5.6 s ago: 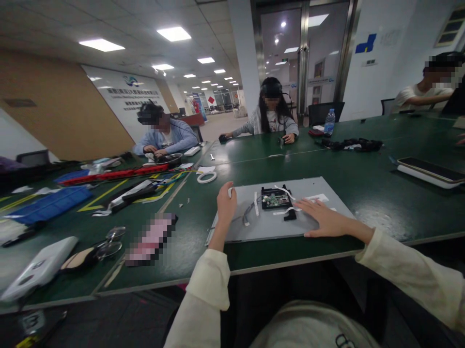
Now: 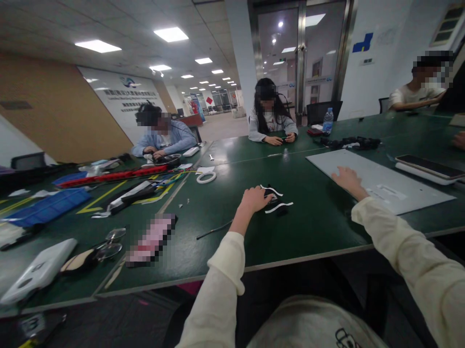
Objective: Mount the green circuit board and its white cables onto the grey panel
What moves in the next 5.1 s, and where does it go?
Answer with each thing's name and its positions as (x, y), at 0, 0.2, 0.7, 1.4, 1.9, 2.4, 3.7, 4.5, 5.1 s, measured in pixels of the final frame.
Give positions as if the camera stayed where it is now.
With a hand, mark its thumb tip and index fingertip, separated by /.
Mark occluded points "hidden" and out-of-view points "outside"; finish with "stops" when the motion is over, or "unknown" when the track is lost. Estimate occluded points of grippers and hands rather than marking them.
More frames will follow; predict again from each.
grey panel: (370, 178) (369, 177) (371, 178) (358, 179) (328, 188) (290, 203) (280, 206) stops
green circuit board with cables: (266, 196) (267, 197) (268, 196) (265, 191) (265, 186) (271, 185) (278, 195) stops
white tape strip: (272, 189) (272, 189) (272, 189) (272, 189) (273, 175) (279, 172) (284, 186) stops
white tape strip: (279, 206) (279, 206) (279, 206) (279, 206) (278, 195) (285, 194) (290, 204) stops
left hand: (273, 196)/(265, 196) (275, 199)/(267, 195) (275, 204)/(266, 197) (272, 198)/(262, 192) (271, 194)/(261, 188) (277, 192)/(267, 185) (284, 202)/(274, 194) (255, 188)/(254, 183) (242, 215)/(247, 205)
right hand: (333, 174)/(337, 170) (335, 177)/(339, 177) (335, 177)/(339, 176) (322, 184)/(325, 179) (298, 210)/(296, 194) (293, 240)/(280, 217) (311, 191)/(308, 183) stops

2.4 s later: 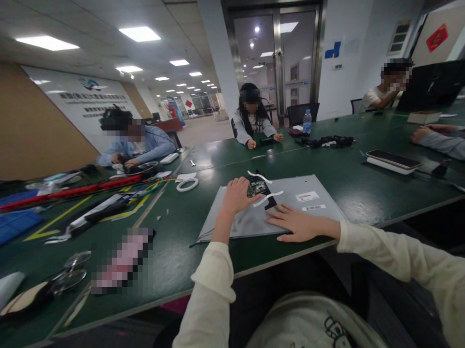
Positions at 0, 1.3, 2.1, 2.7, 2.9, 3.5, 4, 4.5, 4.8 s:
grey panel: (272, 206) (264, 209) stops
green circuit board with cables: (255, 189) (263, 198) (259, 199) stops
white tape strip: (259, 176) (268, 189) (268, 192) stops
white tape strip: (268, 197) (275, 207) stops
left hand: (261, 196)/(251, 189) (269, 205)/(259, 198) (239, 193)/(238, 188) (228, 222)/(232, 211) (224, 220)/(230, 211) (227, 219)/(232, 217) stops
right hand: (279, 242)/(266, 220) (295, 191)/(292, 184) (293, 189)/(290, 182) (293, 188)/(291, 182) (293, 188)/(288, 179) (236, 217)/(236, 217) (243, 197)/(240, 197) (241, 202)/(239, 204) (238, 200)/(237, 201)

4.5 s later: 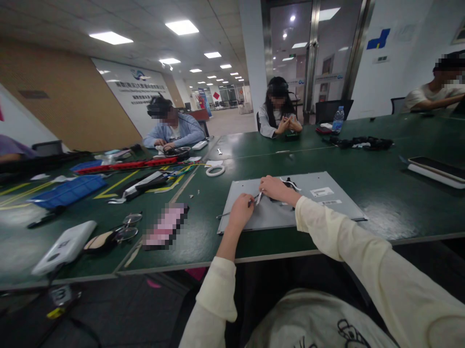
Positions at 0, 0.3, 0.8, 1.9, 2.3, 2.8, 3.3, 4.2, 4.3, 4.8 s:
white tape strip: (259, 197) (260, 198) (261, 194) (264, 189) (259, 177) (259, 174) (262, 179) (253, 194) stops
left hand: (251, 205)/(256, 203) (251, 205)/(256, 203) (256, 195)/(256, 190) (262, 192)/(263, 191) (257, 182)/(258, 182) (260, 174)/(259, 174) (262, 181)/(265, 180) (257, 211)/(254, 200) (253, 212)/(254, 202) (250, 207)/(254, 205)
right hand: (265, 190)/(263, 192) (262, 187)/(260, 188) (269, 188)/(260, 186) (273, 185)/(265, 184) (271, 181)/(265, 179) (261, 186)/(258, 184) (267, 179)/(263, 178) (261, 195)/(258, 196) (261, 198)/(257, 197) (262, 198)/(251, 189)

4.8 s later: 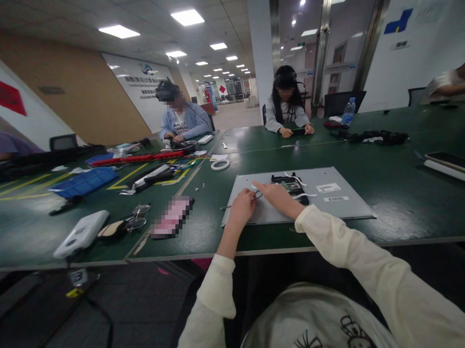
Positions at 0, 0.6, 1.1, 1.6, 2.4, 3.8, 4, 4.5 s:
white tape strip: (254, 189) (256, 189) (258, 190) (262, 195) (259, 189) stops
left hand: (253, 200)/(257, 198) (254, 198)/(257, 195) (256, 198)/(263, 191) (261, 197)/(260, 189) (288, 175)/(292, 171) (298, 177)/(291, 175) (299, 179)/(292, 175) (302, 179)/(292, 165)
right hand: (265, 191)/(255, 182) (264, 196)/(254, 188) (264, 207)/(259, 192) (273, 213)/(268, 200) (302, 180)/(302, 181) (303, 182)/(305, 187) (303, 182)/(307, 188) (316, 181)/(316, 188)

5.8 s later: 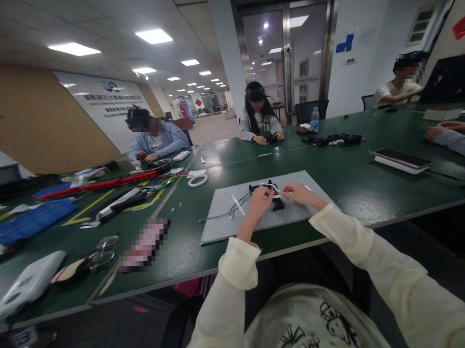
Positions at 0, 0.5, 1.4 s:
left hand: (273, 192)/(271, 197) (275, 201)/(270, 200) (257, 203)/(256, 199)
right hand: (281, 194)/(284, 196) (282, 198)/(284, 200) (278, 231)/(264, 210)

